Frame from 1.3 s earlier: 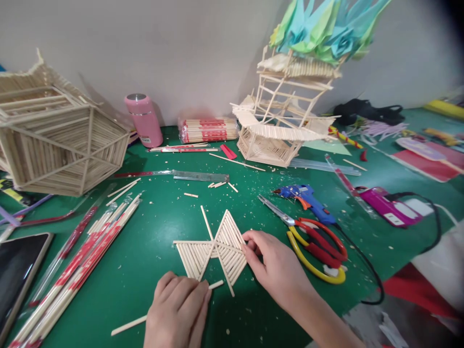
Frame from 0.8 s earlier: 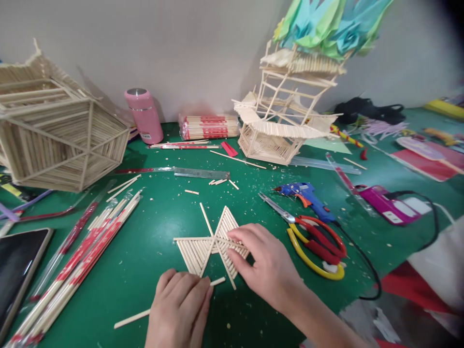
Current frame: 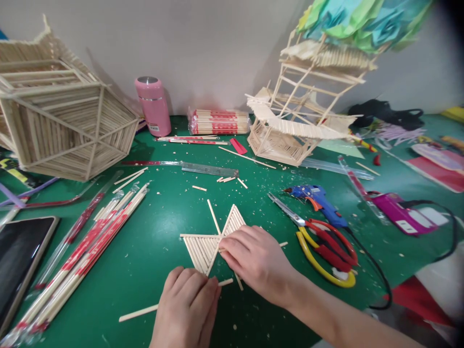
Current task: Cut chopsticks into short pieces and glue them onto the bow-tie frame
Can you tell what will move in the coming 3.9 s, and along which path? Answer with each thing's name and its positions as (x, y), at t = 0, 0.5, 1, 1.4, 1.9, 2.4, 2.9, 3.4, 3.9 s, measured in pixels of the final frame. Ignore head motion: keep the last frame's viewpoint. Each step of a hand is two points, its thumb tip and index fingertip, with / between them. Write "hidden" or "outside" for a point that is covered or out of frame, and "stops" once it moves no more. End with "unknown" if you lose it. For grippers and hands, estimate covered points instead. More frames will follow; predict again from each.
long wooden chopstick: (176, 301) (169, 301) (161, 246) (157, 245) (158, 249) (150, 292) (152, 307) (149, 307) (172, 304)
left hand: (210, 289)/(220, 289) (203, 283)/(214, 279) (199, 227)/(199, 234) (193, 224)/(192, 233) (195, 227)/(194, 237) (194, 265)/(196, 262) (191, 274)/(193, 270) (189, 273)/(188, 268) (192, 276)/(193, 295)
right hand: (226, 248)/(223, 253) (226, 248)/(222, 252) (226, 248)/(222, 252) (227, 247)/(225, 252) (228, 249)/(227, 253) (257, 234)/(251, 227) (254, 244)/(253, 247) (255, 252)/(258, 255) (262, 241)/(262, 254)

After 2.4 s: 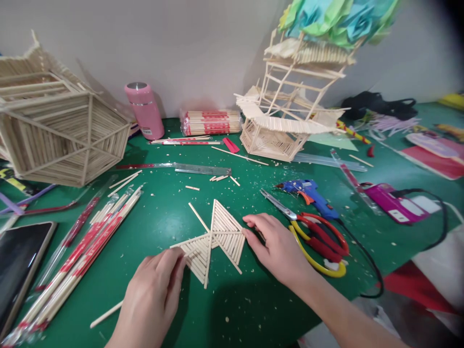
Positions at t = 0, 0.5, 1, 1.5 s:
long wooden chopstick: (141, 287) (145, 302) (142, 302) (162, 298)
left hand: (184, 261)/(187, 258) (183, 270)/(185, 266) (180, 269)/(181, 265) (182, 271)/(183, 289)
right hand: (247, 229)/(242, 223) (245, 239)/(245, 242) (244, 246)/(248, 250) (249, 235)/(250, 247)

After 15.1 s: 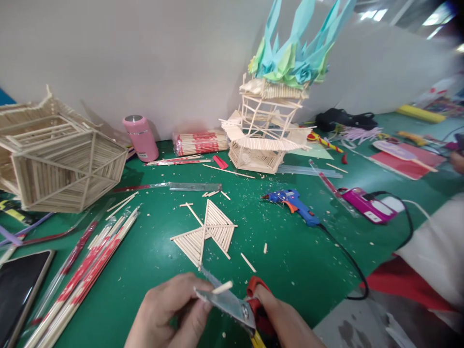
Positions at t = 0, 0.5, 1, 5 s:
red and yellow scissors: (247, 312) (244, 310) (244, 315) (298, 247)
right hand: outside/(242, 312) (250, 347)/(241, 306) (251, 346)/(242, 310) outside

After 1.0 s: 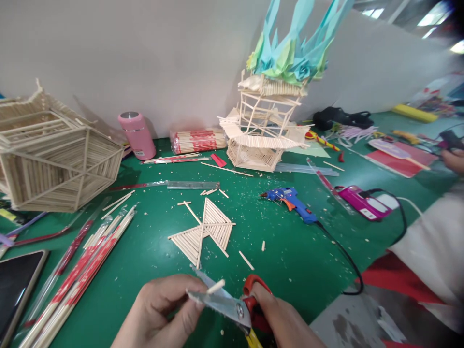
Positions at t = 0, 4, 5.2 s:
long wooden chopstick: (186, 305) hidden (146, 310)
red and yellow scissors: (242, 312) (296, 244) (296, 244)
right hand: (249, 343)/(240, 308) outside (241, 272)/(230, 270)

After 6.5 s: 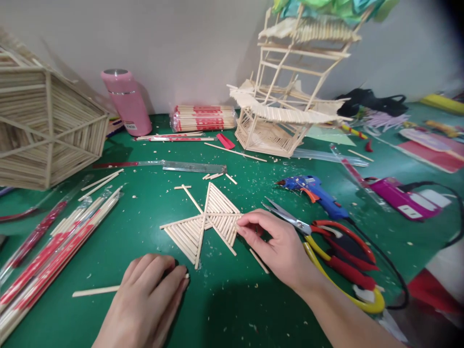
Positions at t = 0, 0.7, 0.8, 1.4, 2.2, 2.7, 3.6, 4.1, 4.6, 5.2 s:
short chopstick piece: (241, 223) (217, 230) (213, 230) (216, 221) (208, 237) (208, 236) (210, 236) (209, 236) stops
left hand: (182, 281)/(191, 275) (185, 269)/(192, 256) (192, 254)/(199, 245) (203, 242)/(209, 219) (196, 247)/(206, 227) (197, 248)/(205, 236) (197, 248)/(207, 236) (196, 250)/(205, 239) (197, 253)/(206, 240) (194, 245)/(201, 236)
right hand: (243, 229)/(239, 229) (220, 228)/(215, 231) (219, 229)/(214, 232) (225, 220)/(219, 223) (215, 234)/(214, 242) (216, 235)/(212, 243) (219, 234)/(219, 243) (218, 235)/(218, 244) (219, 238)/(215, 235) (214, 235)/(215, 241)

